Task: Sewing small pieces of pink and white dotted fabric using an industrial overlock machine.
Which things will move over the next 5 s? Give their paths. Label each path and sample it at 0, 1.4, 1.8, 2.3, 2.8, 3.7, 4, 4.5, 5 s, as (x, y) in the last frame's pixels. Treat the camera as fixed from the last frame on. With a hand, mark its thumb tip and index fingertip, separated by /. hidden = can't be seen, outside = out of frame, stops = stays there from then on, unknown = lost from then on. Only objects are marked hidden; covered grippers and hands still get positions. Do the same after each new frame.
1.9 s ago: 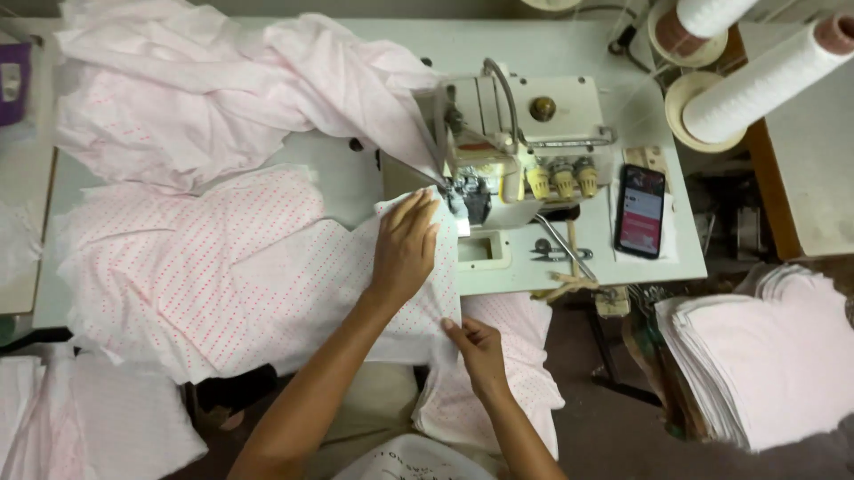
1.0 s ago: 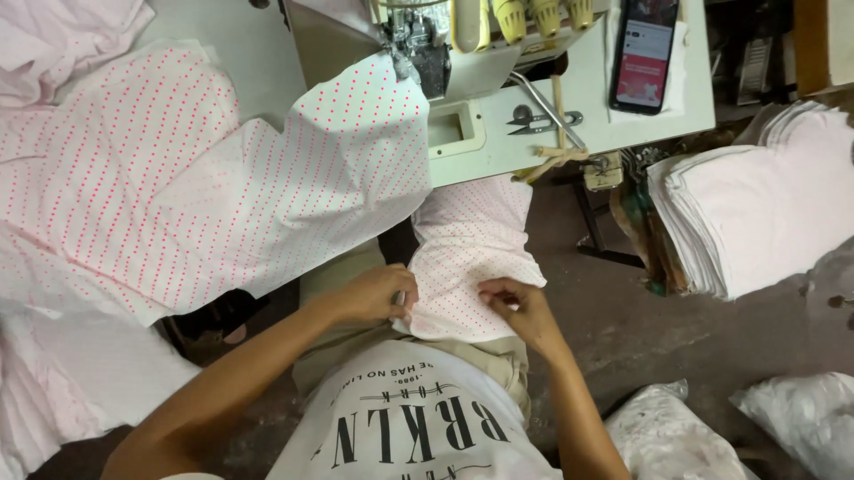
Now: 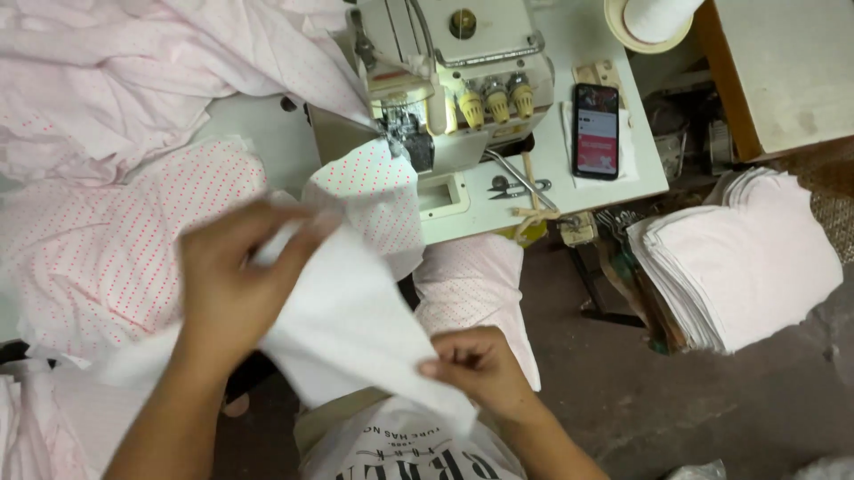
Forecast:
pink dotted white fabric piece: (358, 207) (326, 298) (272, 288) (351, 230) (351, 219) (282, 188) (279, 139) (304, 184) (241, 47)
pink dotted white fabric piece: (354, 320) (309, 346) (202, 338) (355, 224) (355, 208) (279, 183) (276, 134) (301, 183) (238, 46)
left hand: (328, 218)/(322, 218) (252, 270)/(253, 262) (152, 195)/(163, 197) (376, 165)/(379, 162) (363, 153)/(364, 142) (375, 169)/(354, 124) (354, 117)/(328, 77) (309, 192)/(302, 183) (217, 80)/(217, 52)
right hand: (418, 368)/(425, 373) (463, 318)/(469, 317) (417, 358)/(437, 348) (398, 221)/(400, 222) (409, 234)/(411, 231) (403, 220)/(403, 229) (398, 174)/(405, 199) (434, 227)/(441, 254) (422, 250)/(435, 276)

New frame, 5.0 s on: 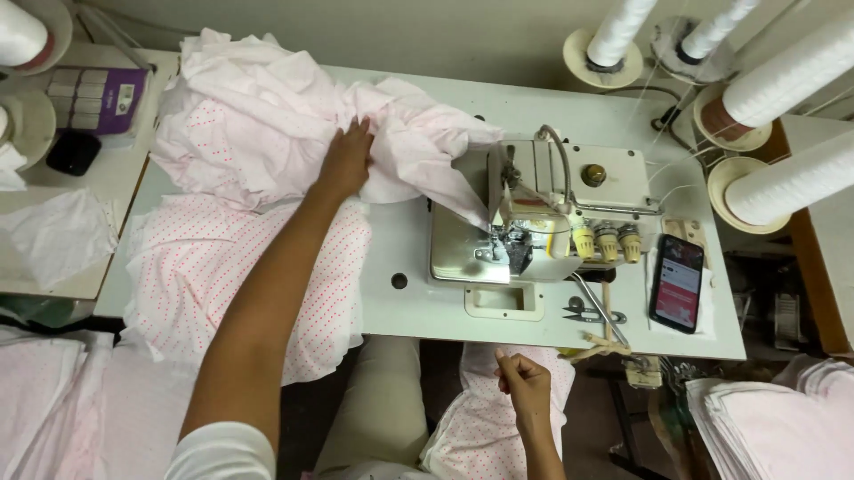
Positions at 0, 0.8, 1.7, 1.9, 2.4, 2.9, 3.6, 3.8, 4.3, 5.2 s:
pink dotted white fabric piece: (407, 147) (419, 181) stops
pink dotted white fabric piece: (407, 147) (419, 181) stops
pink dotted white fabric piece: (227, 273) (259, 290) (386, 320) (392, 313) (392, 313) (392, 313) (397, 335) (398, 342) (409, 343) (398, 366)
pink dotted white fabric piece: (487, 420) (487, 420) (487, 420) (515, 422) (522, 422) (619, 414) (443, 380) (423, 342) (436, 357) (403, 407)
left hand: (365, 158)/(374, 138) (223, 293)/(225, 296) (494, 284)/(480, 235) (479, 346)/(477, 338) (441, 464)/(436, 463) (576, 383)/(573, 379) (503, 271)/(496, 264) (493, 276)/(482, 253) (465, 286)/(455, 284) (322, 332)/(326, 340)
right hand: (497, 352)/(505, 381) (272, 356)/(270, 351) (474, 372)/(473, 374) (516, 393)/(515, 384) (532, 438)/(530, 429) (651, 443)/(650, 429) (472, 389)/(471, 383) (478, 350)/(481, 347) (461, 386)/(463, 381) (501, 460)/(518, 437)

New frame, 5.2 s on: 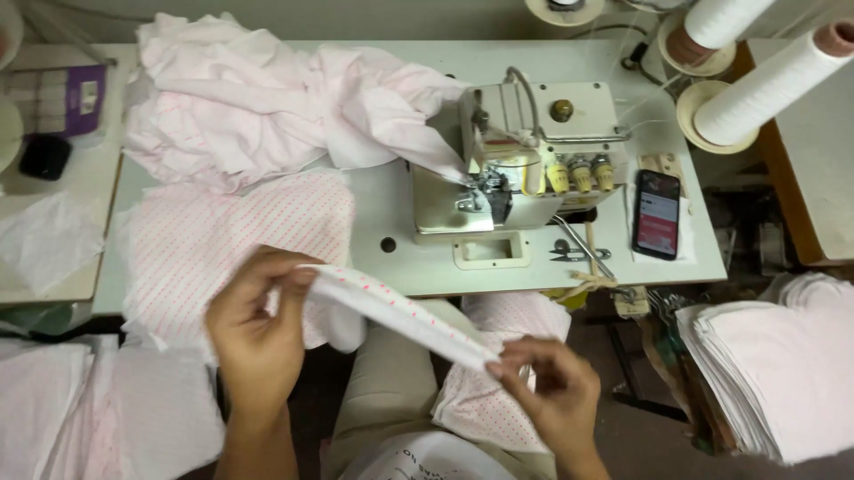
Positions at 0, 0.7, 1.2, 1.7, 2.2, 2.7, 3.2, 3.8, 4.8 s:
pink dotted white fabric piece: (387, 300) (406, 263) (429, 254) (405, 233) (373, 185) (381, 174) (342, 82) (378, 103) (378, 103)
pink dotted white fabric piece: (387, 313) (409, 260) (432, 250) (408, 230) (374, 184) (382, 172) (343, 81) (378, 103) (378, 103)
left hand: (307, 265)/(311, 272) (468, 221)/(472, 208) (453, 183)/(459, 171) (337, 222)/(331, 178) (458, 181)/(446, 146) (412, 161)/(380, 132) (377, 97)/(363, 133) (341, 205)/(318, 197) (329, 200)/(323, 205)
right hand: (492, 371)/(505, 349) (474, 258)/(472, 258) (474, 271)/(475, 269) (473, 253)/(473, 255) (476, 241)/(475, 249) (487, 241)/(490, 265) (511, 286)/(515, 315) (463, 292)/(474, 322) (352, 235)/(354, 210)

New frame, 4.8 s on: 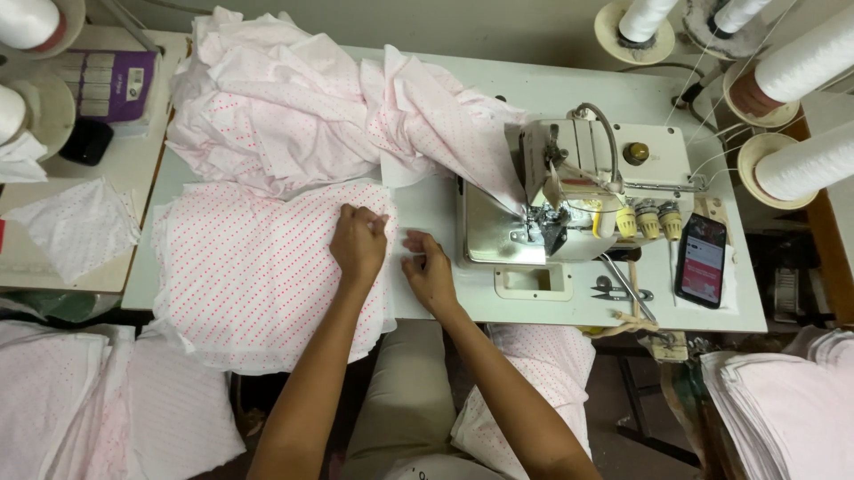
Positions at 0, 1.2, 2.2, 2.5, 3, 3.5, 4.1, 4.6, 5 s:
pink dotted white fabric piece: (274, 273) (294, 278) (413, 302) (428, 301) (457, 291) (457, 291) (457, 291) (457, 291) (401, 243)
pink dotted white fabric piece: (534, 393) (534, 393) (534, 393) (534, 393) (544, 402) (547, 400) (639, 394) (521, 449) (446, 330)
left hand: (382, 220)/(375, 224) (276, 297)/(270, 308) (524, 280)/(536, 265) (530, 264)/(531, 224) (477, 413)/(487, 419) (484, 455)/(477, 447) (651, 369)/(647, 357) (486, 371)/(490, 363) (533, 246)/(521, 241)
right hand: (404, 259)/(408, 233) (341, 312)/(323, 301) (504, 370)/(504, 378) (517, 362)/(527, 381) (577, 394)/(574, 390) (568, 434)/(562, 420) (649, 429)/(654, 415) outside (524, 339)/(526, 338)

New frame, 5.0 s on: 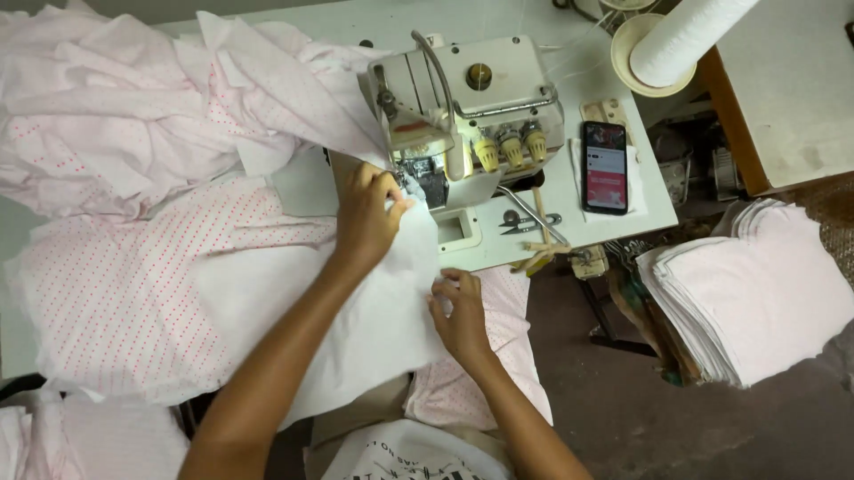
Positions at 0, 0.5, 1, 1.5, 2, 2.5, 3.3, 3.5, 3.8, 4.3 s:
pink dotted white fabric piece: (267, 236) (351, 294) (339, 321) (309, 341) (341, 275) (333, 269) (364, 255) (360, 245) (313, 233) (298, 193)
pink dotted white fabric piece: (340, 313) (357, 296) (342, 358) (298, 370) (340, 276) (333, 269) (365, 254) (360, 245) (313, 232) (298, 192)
left hand: (410, 203)/(393, 201) (382, 241)/(370, 235) (244, 300)/(234, 284) (181, 333)/(193, 334) (382, 191)/(375, 179) (425, 231)/(430, 221) (378, 173)/(371, 155) (365, 224)/(328, 188) (325, 224)/(323, 187) (383, 162)/(364, 121)
right hand: (432, 298)/(434, 296) (421, 308)/(418, 305) (452, 346)/(458, 348) (443, 393)/(447, 368) (423, 283)/(436, 255) (432, 260)/(431, 260) (421, 266)/(426, 259) (419, 232)/(424, 228) (415, 263)/(417, 263) (415, 221)/(418, 236)

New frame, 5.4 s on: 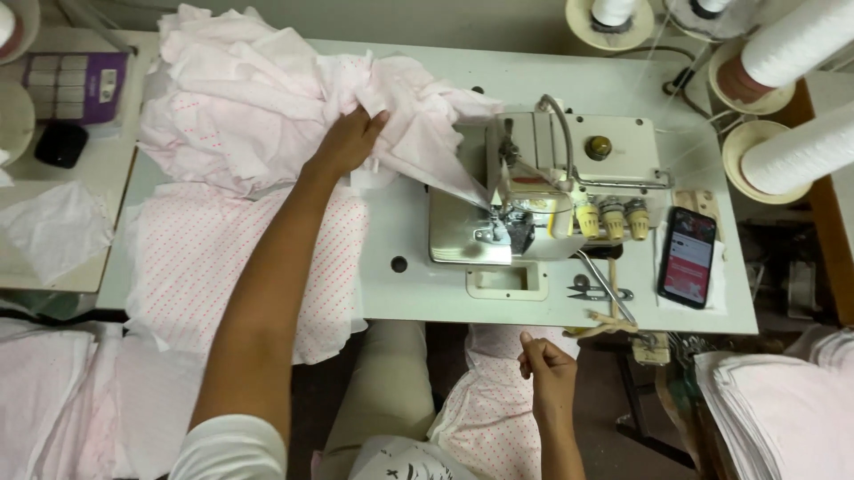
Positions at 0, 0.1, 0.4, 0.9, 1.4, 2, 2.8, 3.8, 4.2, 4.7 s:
pink dotted white fabric piece: (233, 267) (233, 267) (233, 267) (236, 275) (252, 274) (322, 288) (357, 289) (378, 291) stops
left hand: (385, 111)/(380, 119) (366, 127)/(365, 124) (343, 226)/(336, 232) (323, 208)/(326, 203) (303, 172)/(309, 179) (413, 228)/(414, 223) (479, 240)/(478, 243) (435, 443)/(454, 441) (446, 451)/(446, 435) (515, 379)/(516, 370)
right hand: (525, 336)/(529, 369) (516, 339)/(523, 373) (458, 328)/(470, 358) (317, 283)/(340, 236) (311, 272)/(352, 228) (412, 278)/(431, 281) (494, 260)/(506, 261) (557, 391)/(560, 388) (531, 438)/(531, 421) (534, 438)/(535, 432)

